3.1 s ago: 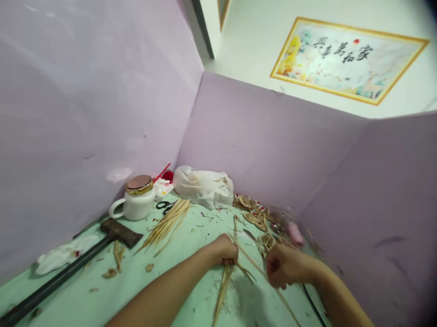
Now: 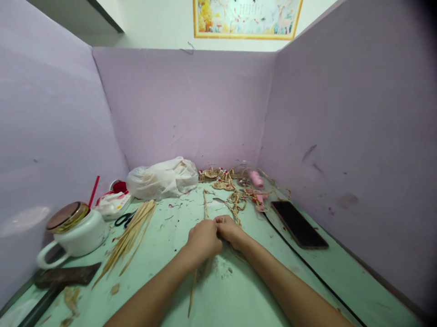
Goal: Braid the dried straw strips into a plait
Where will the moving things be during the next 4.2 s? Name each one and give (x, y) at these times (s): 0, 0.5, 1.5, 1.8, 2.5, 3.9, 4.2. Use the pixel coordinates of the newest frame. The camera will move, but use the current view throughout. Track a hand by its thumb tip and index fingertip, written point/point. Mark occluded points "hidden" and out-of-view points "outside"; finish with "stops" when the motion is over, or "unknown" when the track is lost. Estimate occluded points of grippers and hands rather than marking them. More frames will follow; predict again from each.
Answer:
straw plait with loose ends: (206, 220) (206, 226) (207, 225) (208, 226) stops

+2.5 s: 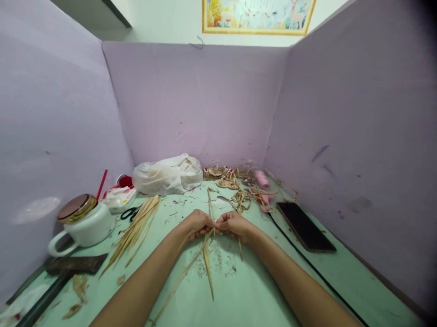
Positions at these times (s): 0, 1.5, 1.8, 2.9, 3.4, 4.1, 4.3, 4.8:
straw plait with loose ends: (212, 224) (213, 225) (212, 226) (211, 227) (210, 228) (209, 216) (211, 229) (210, 228)
left hand: (213, 227)/(210, 227) (213, 226)/(215, 229) (214, 230)/(212, 233) (212, 228)/(208, 231) (208, 236)/(206, 237) (220, 240)/(217, 239) (209, 225)/(208, 230) (210, 233)/(211, 232)

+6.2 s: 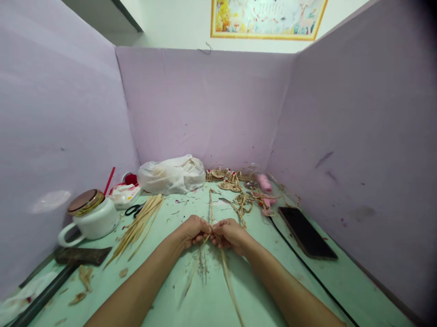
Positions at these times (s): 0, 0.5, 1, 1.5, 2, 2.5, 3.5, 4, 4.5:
left hand: (210, 231)/(209, 233) (212, 233)/(211, 233) (211, 235)/(208, 238) (218, 240)/(216, 243) (212, 235)/(213, 237) (214, 236)/(212, 237) (211, 237)/(209, 240) (218, 245)/(217, 244) (214, 235)/(214, 239)
right hand: (212, 232)/(212, 234) (214, 232)/(216, 235) (215, 234)/(217, 235) (218, 234)/(217, 232) (217, 236)/(216, 232) (221, 238)/(221, 242) (215, 235)/(217, 237) (217, 238)/(217, 235) (217, 238)/(216, 232)

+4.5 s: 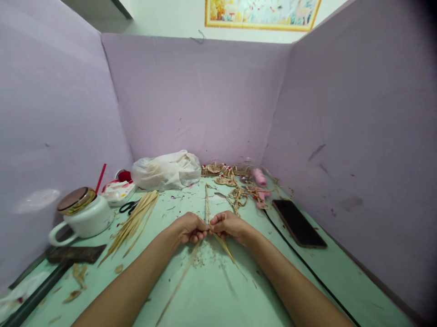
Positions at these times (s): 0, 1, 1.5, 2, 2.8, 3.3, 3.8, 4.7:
dried straw strip: hidden hidden (145, 235) (229, 222) (241, 247) (241, 248) hidden hidden
right hand: (212, 232)/(212, 226) (203, 208)/(202, 209) (150, 223)/(153, 224) (219, 216)/(218, 216) (224, 229)/(218, 229) (221, 233)/(215, 234) (217, 231)/(217, 233) (211, 224)/(214, 225)

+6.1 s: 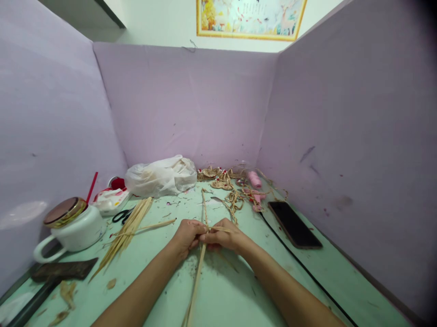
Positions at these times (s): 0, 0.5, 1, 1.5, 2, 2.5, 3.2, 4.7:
left hand: (207, 230)/(207, 233) (206, 231)/(206, 235) (208, 234)/(208, 237) (209, 233)/(208, 238) (209, 234)/(208, 237) (209, 235)/(209, 238) (207, 233)/(202, 239) (202, 239)/(202, 242)
right hand: (203, 239)/(208, 245) (216, 230)/(218, 233) (214, 232)/(216, 237) (213, 232)/(215, 234) (215, 231)/(215, 234) (216, 233)/(216, 237) (214, 235)/(210, 239) (208, 237)/(212, 234)

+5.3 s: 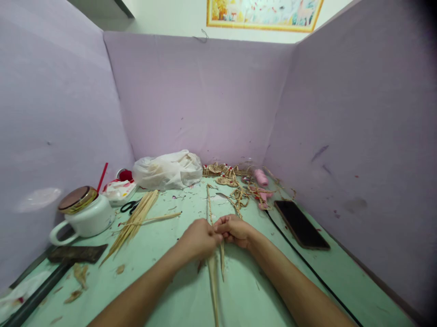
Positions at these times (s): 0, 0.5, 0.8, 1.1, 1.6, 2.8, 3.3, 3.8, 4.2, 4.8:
left hand: (218, 238)/(213, 247) (212, 234)/(211, 236) (212, 230)/(213, 234) (213, 233)/(212, 238) (214, 232)/(212, 235) (216, 247)/(218, 257) (209, 229)/(211, 230) (211, 236)/(207, 237) (210, 238)/(209, 238) (213, 234)/(210, 236)
right hand: (217, 232)/(216, 231) (217, 234)/(216, 230) (219, 230)/(217, 231) (220, 236)/(218, 238) (224, 226)/(224, 229) (217, 233)/(217, 231) (217, 234)/(216, 235) (215, 235)/(214, 237) (213, 241)/(214, 246) (213, 235)/(214, 239)

